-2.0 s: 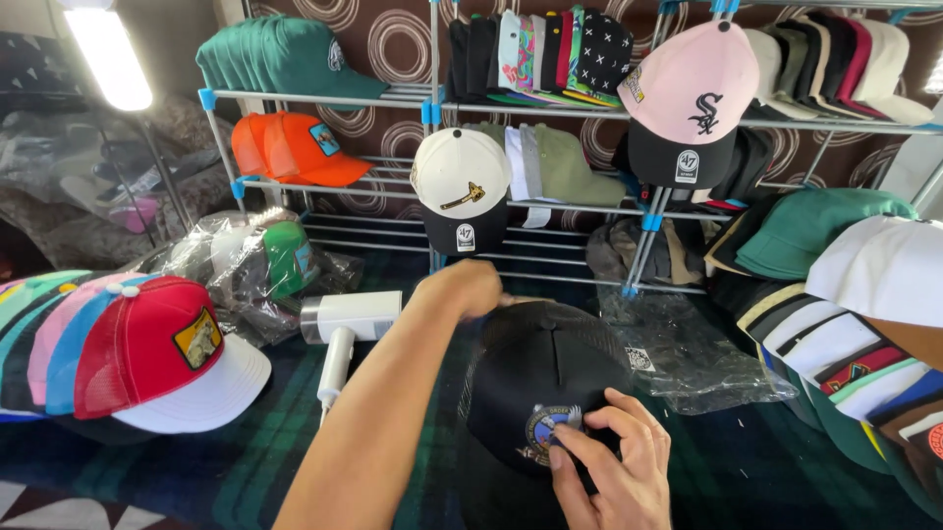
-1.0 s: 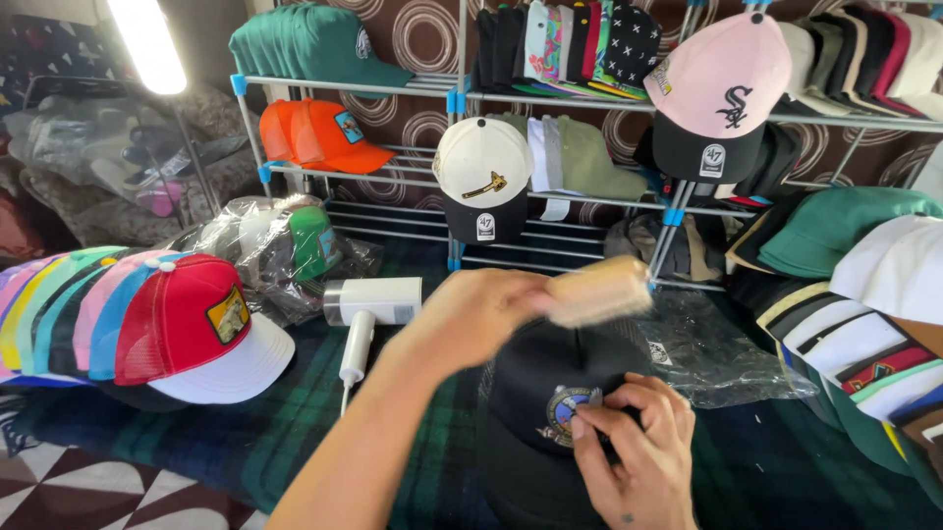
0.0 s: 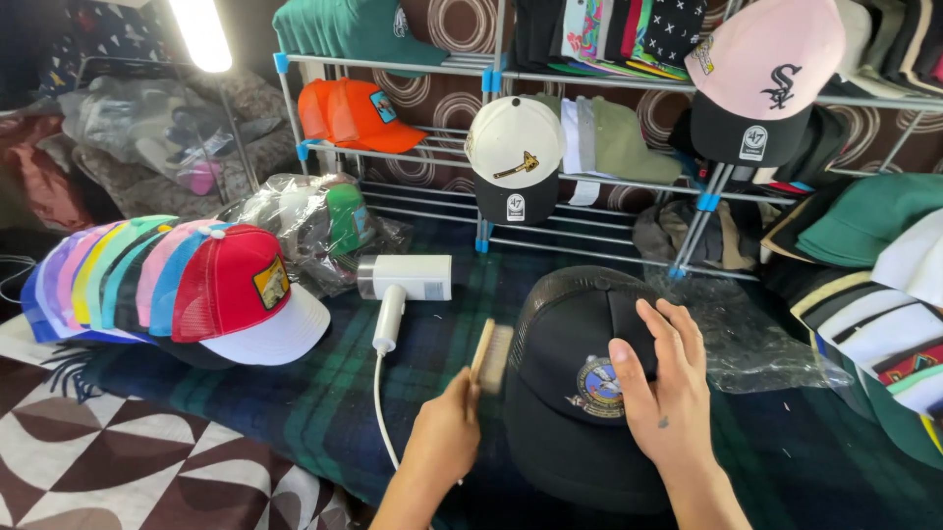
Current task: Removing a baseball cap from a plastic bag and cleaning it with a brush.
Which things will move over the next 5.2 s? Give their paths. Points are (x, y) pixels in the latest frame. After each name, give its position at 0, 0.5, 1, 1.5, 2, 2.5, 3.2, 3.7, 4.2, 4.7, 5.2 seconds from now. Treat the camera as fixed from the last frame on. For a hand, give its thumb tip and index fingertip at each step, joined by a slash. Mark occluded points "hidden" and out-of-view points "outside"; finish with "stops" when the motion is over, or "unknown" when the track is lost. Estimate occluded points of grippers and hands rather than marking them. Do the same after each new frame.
wooden cleaning brush: (488, 362) (498, 329) (493, 336) (490, 355) (517, 291) (490, 347) (493, 308) (500, 317) (535, 275) (524, 298) (588, 254)
black mesh cap with round eagle patch: (584, 375) (587, 376) (592, 375) (591, 378) (595, 377) (589, 381) (596, 374) (599, 371) stops
left hand: (475, 387)/(475, 378) (488, 377)/(484, 353) (461, 353)/(472, 360) (470, 366)/(481, 365) (492, 324)/(499, 315) (471, 375)/(478, 357) (470, 336)/(481, 327) (470, 362)/(468, 326) (492, 277)/(519, 282) (511, 294)/(527, 307) (543, 261)/(541, 279)
right hand: (617, 348)/(636, 307) (614, 350)/(634, 304) (615, 359)/(644, 308) (612, 360)/(642, 309) (605, 364)/(648, 310) (610, 365)/(642, 313) (575, 433)/(577, 382) (573, 437)/(576, 395) stops

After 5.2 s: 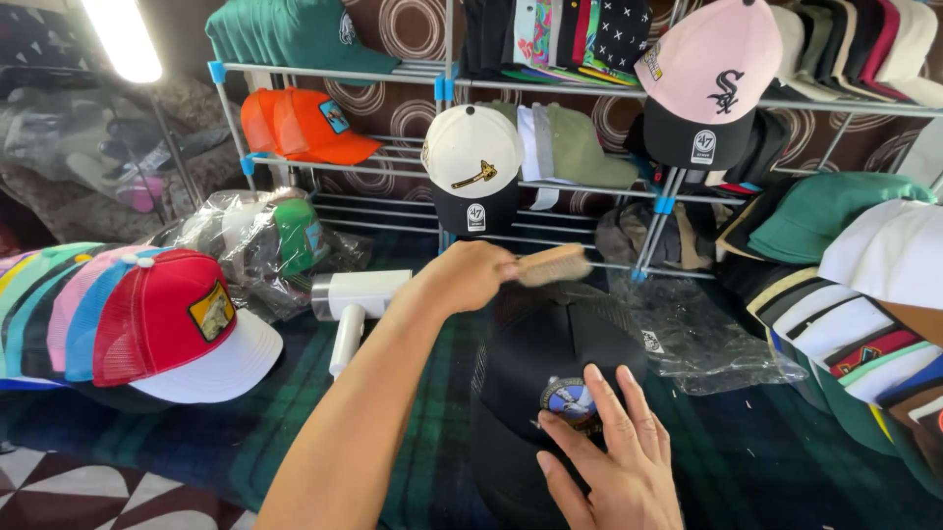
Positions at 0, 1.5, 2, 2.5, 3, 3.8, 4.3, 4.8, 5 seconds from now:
wooden cleaning brush: (545, 266) (516, 348) (582, 287) (584, 288) (638, 327) (645, 377) (658, 440) (650, 394) (675, 362)
black mesh cap with round eagle patch: (557, 386) (582, 389) (569, 407) (599, 423) (589, 418) (588, 415) (585, 427) stops
left hand: (500, 276)/(500, 295) (544, 400)/(517, 415) (560, 439)/(537, 399) (592, 383)/(564, 341) (587, 381)/(561, 345) stops
right hand: (543, 458)/(541, 420) (528, 505)/(552, 416) (619, 324)/(612, 312) (636, 320)/(629, 316) (692, 392)/(672, 366) (648, 383)/(633, 390) (679, 485)/(667, 457) (665, 397)/(645, 393) (699, 427)/(688, 392)

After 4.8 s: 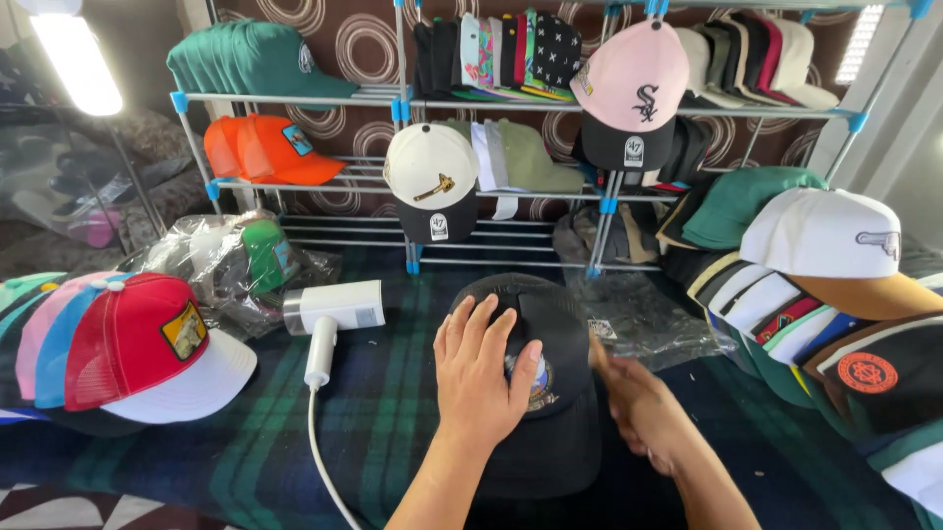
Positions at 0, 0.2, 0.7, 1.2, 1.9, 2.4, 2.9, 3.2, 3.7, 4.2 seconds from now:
wooden cleaning brush: (600, 359) (617, 327) (604, 359) (615, 359) (616, 273) (572, 318) (456, 290) (552, 268) (548, 266) (449, 285)
black mesh cap with round eagle patch: (539, 378) (540, 379) (540, 376) (537, 375) (535, 367) (517, 347) (522, 335) stops
left hand: (534, 344)/(514, 315) (534, 343)/(514, 316) (535, 342)/(515, 314) (535, 342)/(514, 314) (561, 316)/(539, 301) (532, 312)/(550, 289) (462, 283)/(451, 300) (510, 261)/(516, 274) (501, 256)/(501, 269) (405, 294)/(415, 307)
right hand: (612, 359)/(597, 360) (638, 379)/(630, 353) (624, 374)/(611, 368) (639, 400)/(627, 384) (628, 334)/(629, 321) (526, 369)/(524, 360) (502, 393)/(505, 350) stops

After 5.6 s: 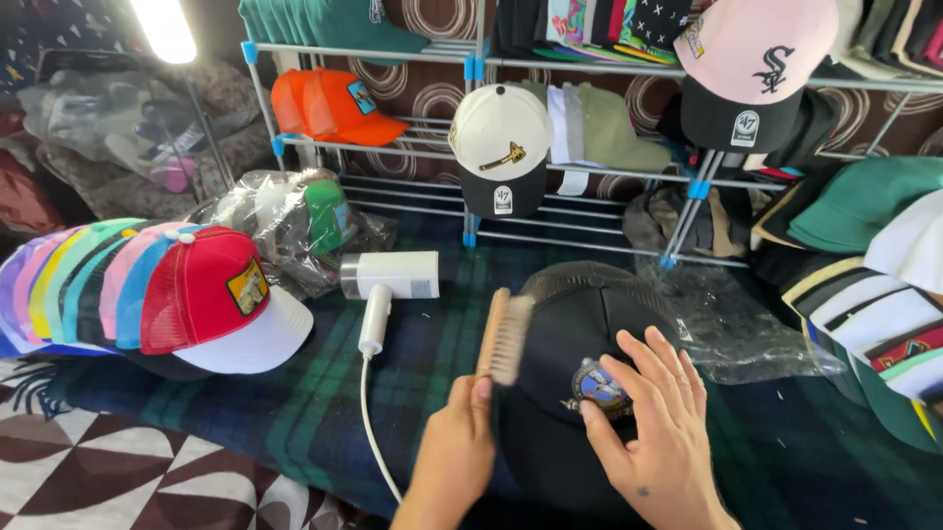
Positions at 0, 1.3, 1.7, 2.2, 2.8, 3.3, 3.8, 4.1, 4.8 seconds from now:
wooden cleaning brush: (501, 344) (581, 317) (647, 282) (639, 264) (702, 377) (646, 343) (704, 451) (610, 486) (735, 419)
black mesh cap with round eagle patch: (585, 375) (595, 360) (588, 357) (610, 364) (603, 375) (585, 377) (588, 378) stops
left hand: (482, 385)/(487, 401) (591, 366)/(601, 364) (603, 397)/(594, 374) (596, 335)/(567, 301) (571, 336)/(565, 299) (485, 403)/(502, 399) (506, 446)/(522, 458) (531, 455)/(543, 465) (528, 457)/(553, 465)
right hand: (588, 407)/(605, 357) (648, 394)/(624, 343) (634, 287)/(634, 294) (686, 306)/(661, 290) (725, 432)/(718, 402) (704, 428)/(699, 380) (758, 497)/(755, 491) (690, 526)/(678, 504) (774, 467)/(765, 454)

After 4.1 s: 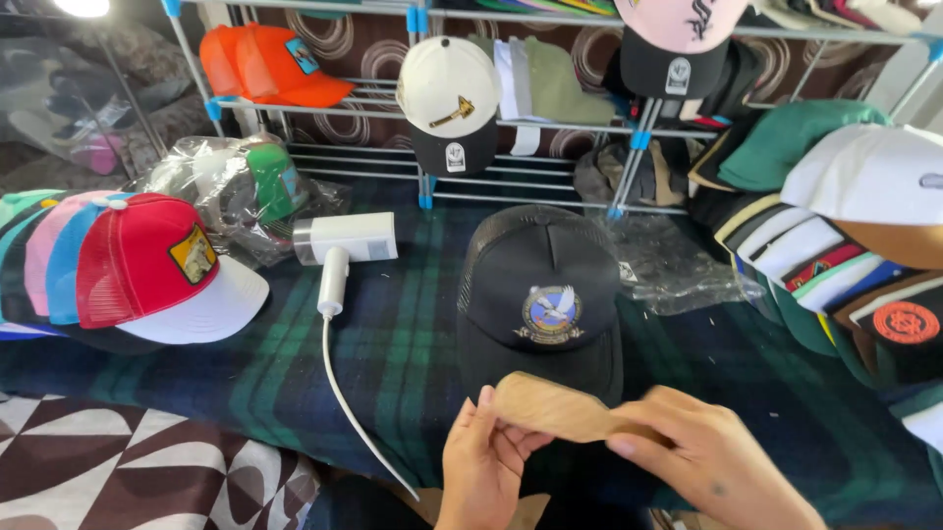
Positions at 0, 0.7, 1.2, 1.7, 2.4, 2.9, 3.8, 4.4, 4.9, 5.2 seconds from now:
wooden cleaning brush: (563, 411) (670, 342) (669, 337) (660, 365) (498, 334) (511, 349) (630, 270) (639, 256) (626, 269) (649, 286)
left hand: (490, 391)/(502, 400) (488, 394)/(511, 400) (484, 398)/(516, 406) (505, 412)/(507, 436) stops
right hand: (631, 434)/(622, 419) (702, 378)/(696, 369) (703, 383)/(704, 376) (703, 397)/(708, 400) (556, 349)/(557, 325) (576, 354)/(580, 335) (662, 293)/(647, 318) (660, 304)/(644, 295) (644, 305)/(634, 301) (672, 331)/(667, 317)

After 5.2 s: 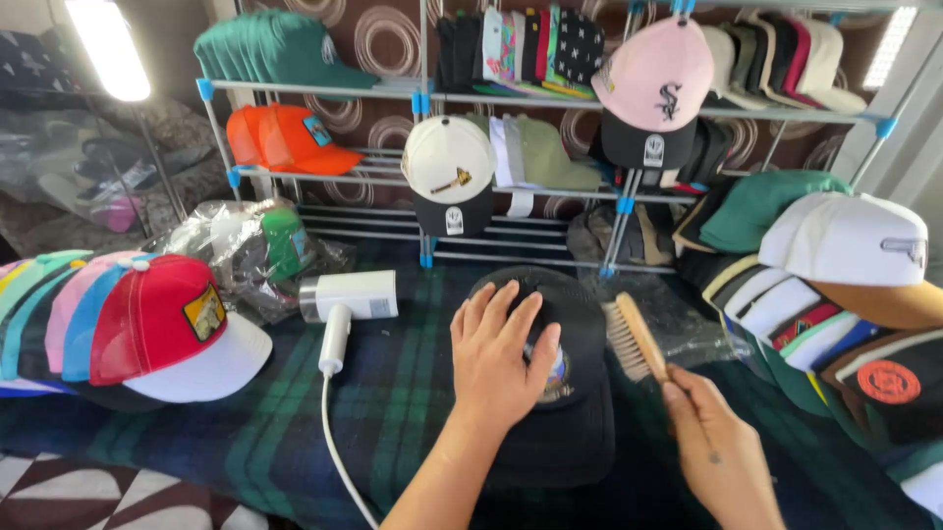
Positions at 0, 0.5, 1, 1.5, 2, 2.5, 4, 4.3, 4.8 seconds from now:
wooden cleaning brush: (638, 342) (615, 326) (639, 333) (588, 297) (469, 282) (471, 277) (467, 291) (491, 281) (433, 286)
black mesh cap with round eagle patch: (551, 371) (545, 366) (553, 373) (529, 355) (533, 341) (534, 336) (527, 350) (531, 344) (530, 343)
left hand: (556, 325)/(538, 295) (553, 332)/(525, 300) (558, 327)/(533, 304) (559, 306)/(568, 275) (461, 284)/(463, 291) (482, 283)/(451, 294) (461, 337)/(445, 300) (456, 331)/(457, 294) (438, 325)/(440, 329)
right hand: (662, 385)/(657, 372) (624, 326)/(618, 334) (665, 370)/(653, 367) (538, 375)/(541, 347) (530, 381)/(531, 357) (533, 377)/(531, 354) (533, 367)/(537, 347) (534, 373)/(540, 350) (510, 379)/(526, 347)

